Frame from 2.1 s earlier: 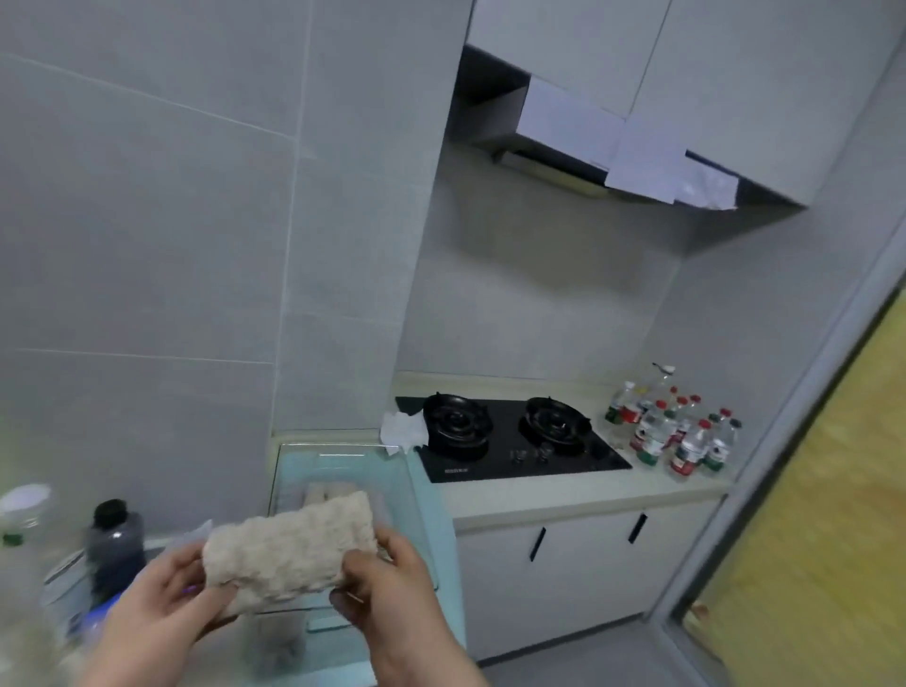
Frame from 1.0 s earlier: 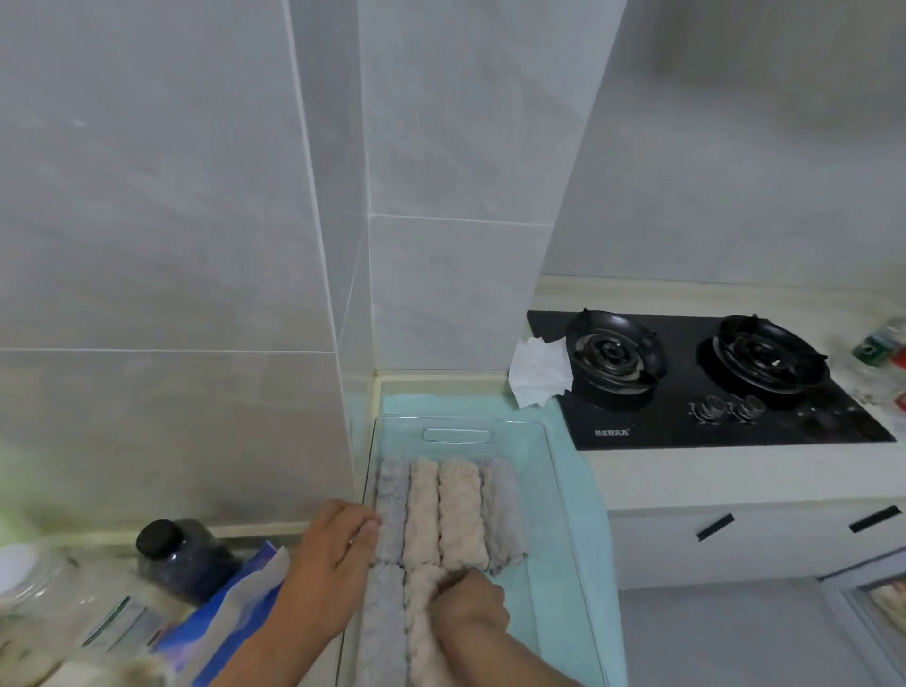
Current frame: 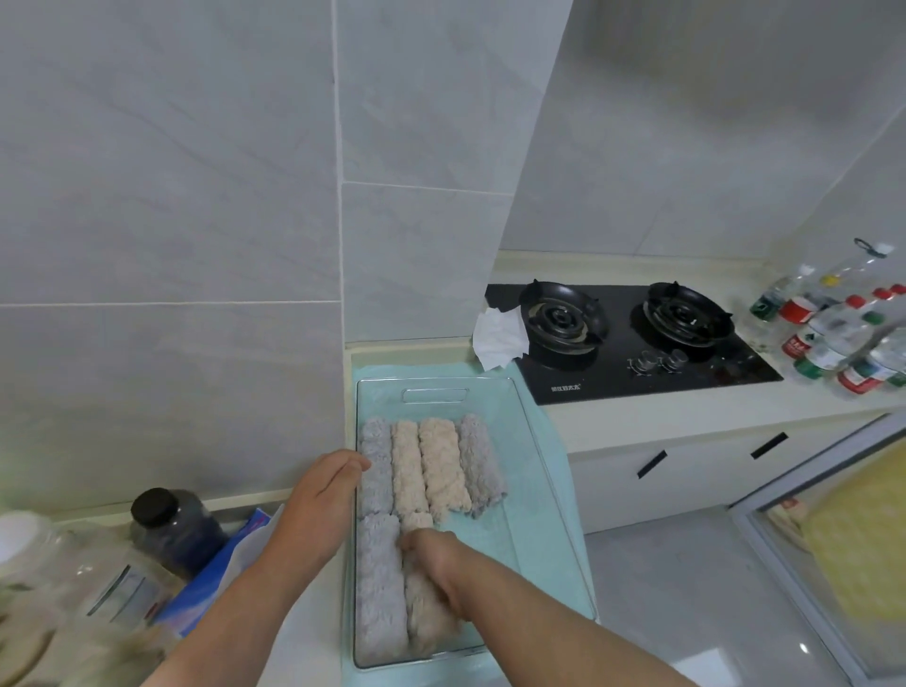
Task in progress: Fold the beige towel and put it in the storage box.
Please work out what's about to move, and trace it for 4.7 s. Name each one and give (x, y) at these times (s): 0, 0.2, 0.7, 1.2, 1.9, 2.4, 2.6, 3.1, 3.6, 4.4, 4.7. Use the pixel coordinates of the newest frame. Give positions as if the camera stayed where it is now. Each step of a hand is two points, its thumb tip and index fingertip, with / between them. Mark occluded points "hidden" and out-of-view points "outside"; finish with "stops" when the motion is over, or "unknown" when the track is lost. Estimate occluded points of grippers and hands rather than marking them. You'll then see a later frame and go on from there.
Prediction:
beige towel: (425, 592) (432, 583) (464, 564) (464, 564) hidden hidden hidden hidden hidden hidden hidden
left hand: (355, 463)/(375, 470) (347, 447)/(372, 456) (358, 481)/(378, 446) unknown
right hand: (394, 544)/(424, 546) (420, 519)/(427, 519) (533, 430)/(504, 388) unknown

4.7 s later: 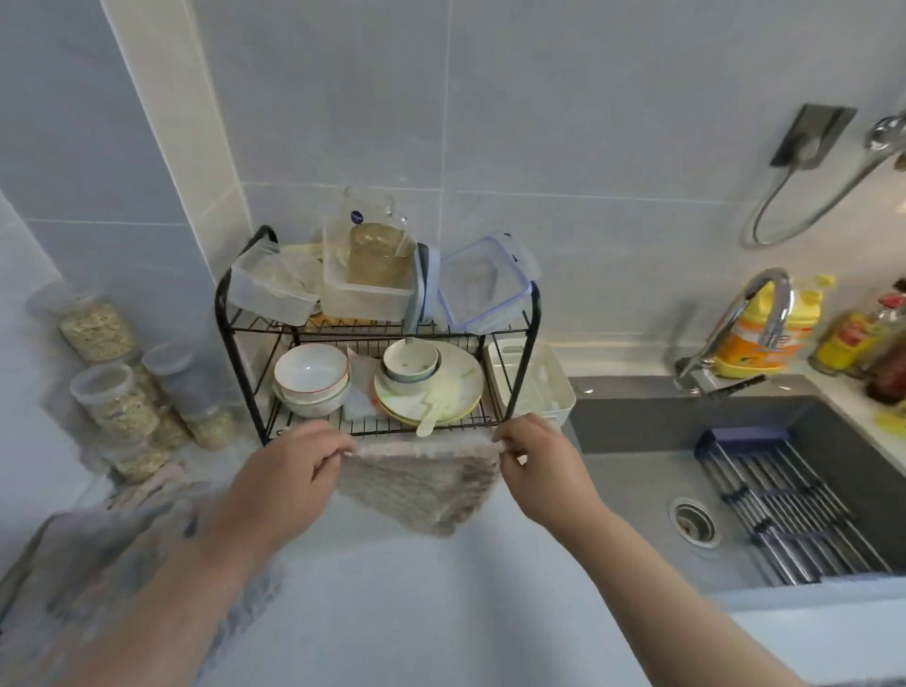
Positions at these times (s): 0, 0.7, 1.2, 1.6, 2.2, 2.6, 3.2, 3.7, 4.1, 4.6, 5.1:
beige towel: (420, 482) (425, 594) (426, 599) (430, 571) (429, 594) (433, 607) (485, 577) (443, 582) (442, 582) (444, 577) (447, 563)
left hand: (338, 453)/(358, 451) (346, 508)/(368, 491) (371, 498)/(364, 492) (355, 473)/(363, 474) (331, 634)/(349, 637) (354, 646)/(358, 646) (490, 629)/(474, 536) (315, 573)/(306, 546) (312, 577)/(305, 549) (446, 553)/(446, 510) (428, 536)/(431, 520)
right hand: (509, 453)/(495, 445) (516, 514)/(509, 509) (469, 504)/(482, 497) (506, 466)/(495, 458) (548, 632)/(527, 625) (530, 639)/(522, 629) (547, 554)/(551, 559) (438, 538)/(440, 512) (469, 550)/(475, 549) (471, 570)/(470, 555) (490, 571)/(479, 542)

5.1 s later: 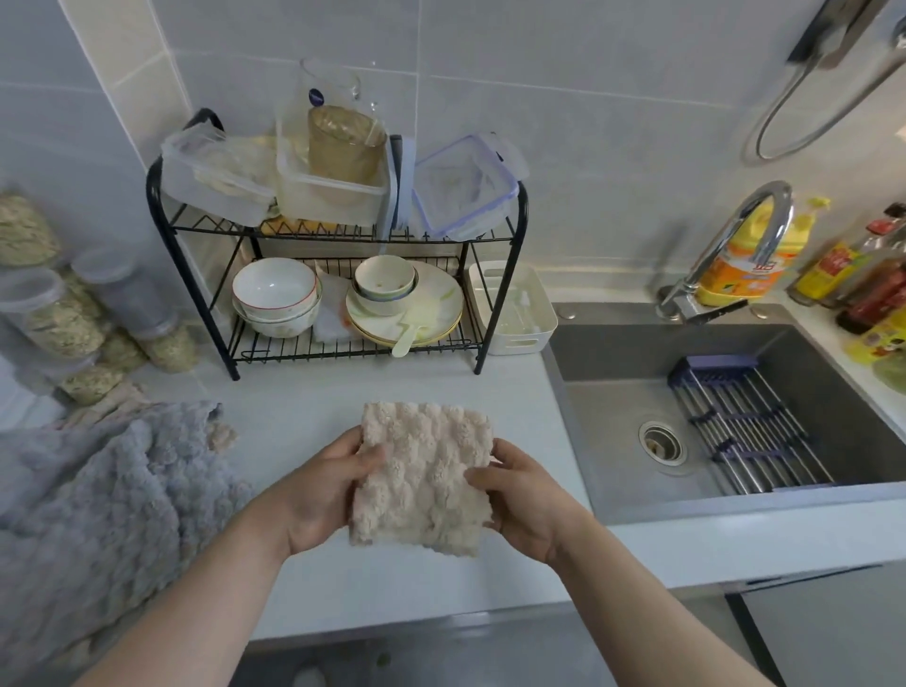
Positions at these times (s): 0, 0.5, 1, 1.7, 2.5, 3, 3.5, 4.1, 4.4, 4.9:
beige towel: (422, 476) (416, 459) (515, 384) outside outside outside outside outside outside outside
left hand: (400, 447)/(405, 434) (357, 444)/(382, 435) (469, 360)/(481, 346) outside outside outside outside outside outside outside
right hand: (465, 481)/(454, 455) (478, 469)/(461, 450) (546, 407)/(551, 397) unknown

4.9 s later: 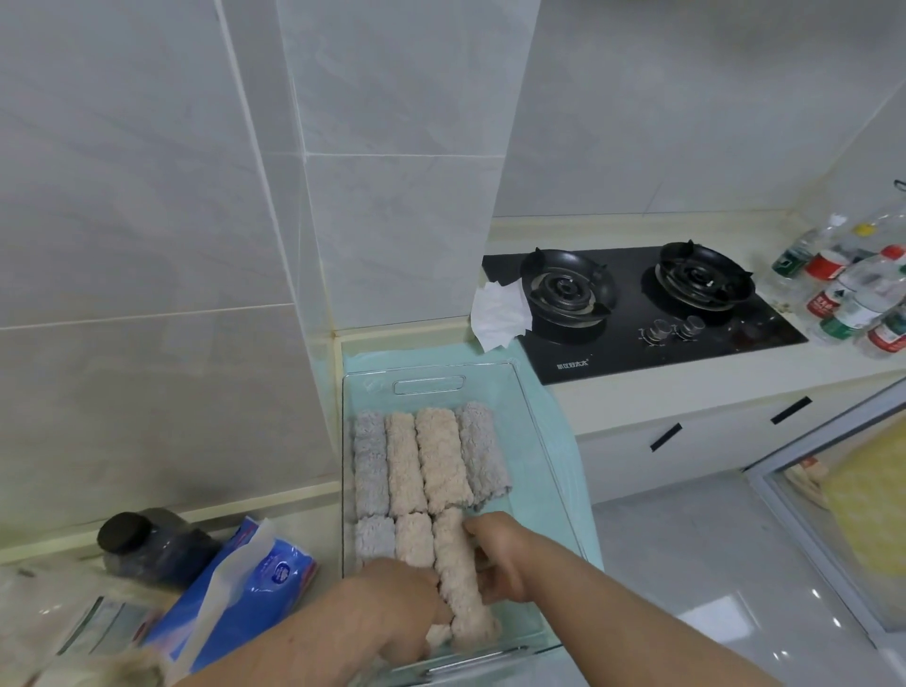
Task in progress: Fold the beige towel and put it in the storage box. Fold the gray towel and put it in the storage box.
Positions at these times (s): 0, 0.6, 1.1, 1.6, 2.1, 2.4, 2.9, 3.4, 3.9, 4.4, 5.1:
left hand: (424, 642)/(443, 617) (430, 628)/(445, 606) (443, 608)/(452, 585) (403, 506)/(409, 489) unknown
right hand: (465, 528)/(454, 553) (465, 518)/(455, 538) (441, 450)/(431, 478) (462, 439)/(451, 446) outside unknown

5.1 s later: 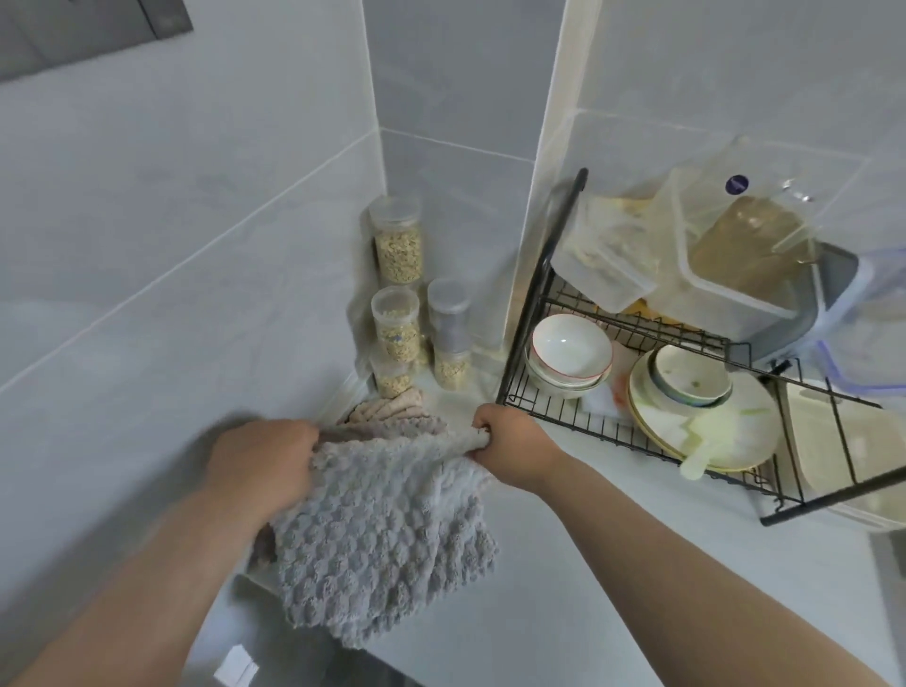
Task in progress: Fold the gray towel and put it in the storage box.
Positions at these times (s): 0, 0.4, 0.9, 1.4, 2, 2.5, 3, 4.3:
gray towel: (382, 527) (629, 526) (684, 623) (652, 667) (679, 655) outside outside (657, 637)
left hand: (310, 457)/(306, 457) (521, 478)/(524, 470) (575, 658)/(585, 655) (597, 508)/(605, 501) (605, 519)/(609, 523) outside outside/(705, 624) (618, 587)/(611, 535)
right hand: (468, 449)/(479, 445) (767, 534)/(772, 533) outside (779, 630)/(777, 612) (828, 603)/(826, 596) outside outside (747, 660)/(743, 664)

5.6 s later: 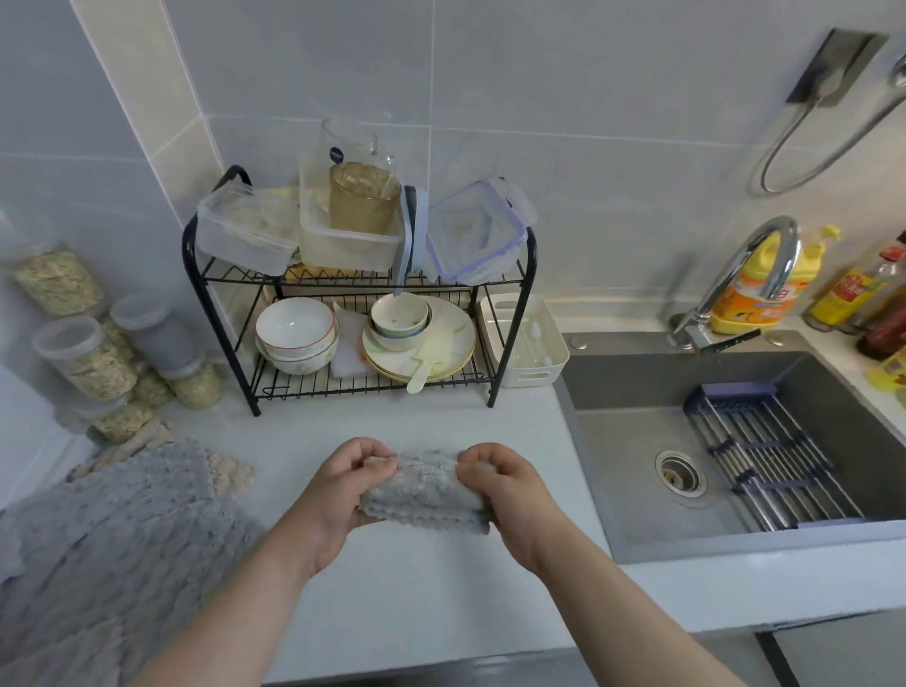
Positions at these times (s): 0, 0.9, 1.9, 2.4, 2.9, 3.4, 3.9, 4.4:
gray towel: (426, 492) outside outside outside outside outside outside outside
left hand: (403, 465)/(394, 458) (895, 603)/outside outside outside outside outside outside outside
right hand: (456, 469)/(458, 466) outside outside outside outside outside outside outside

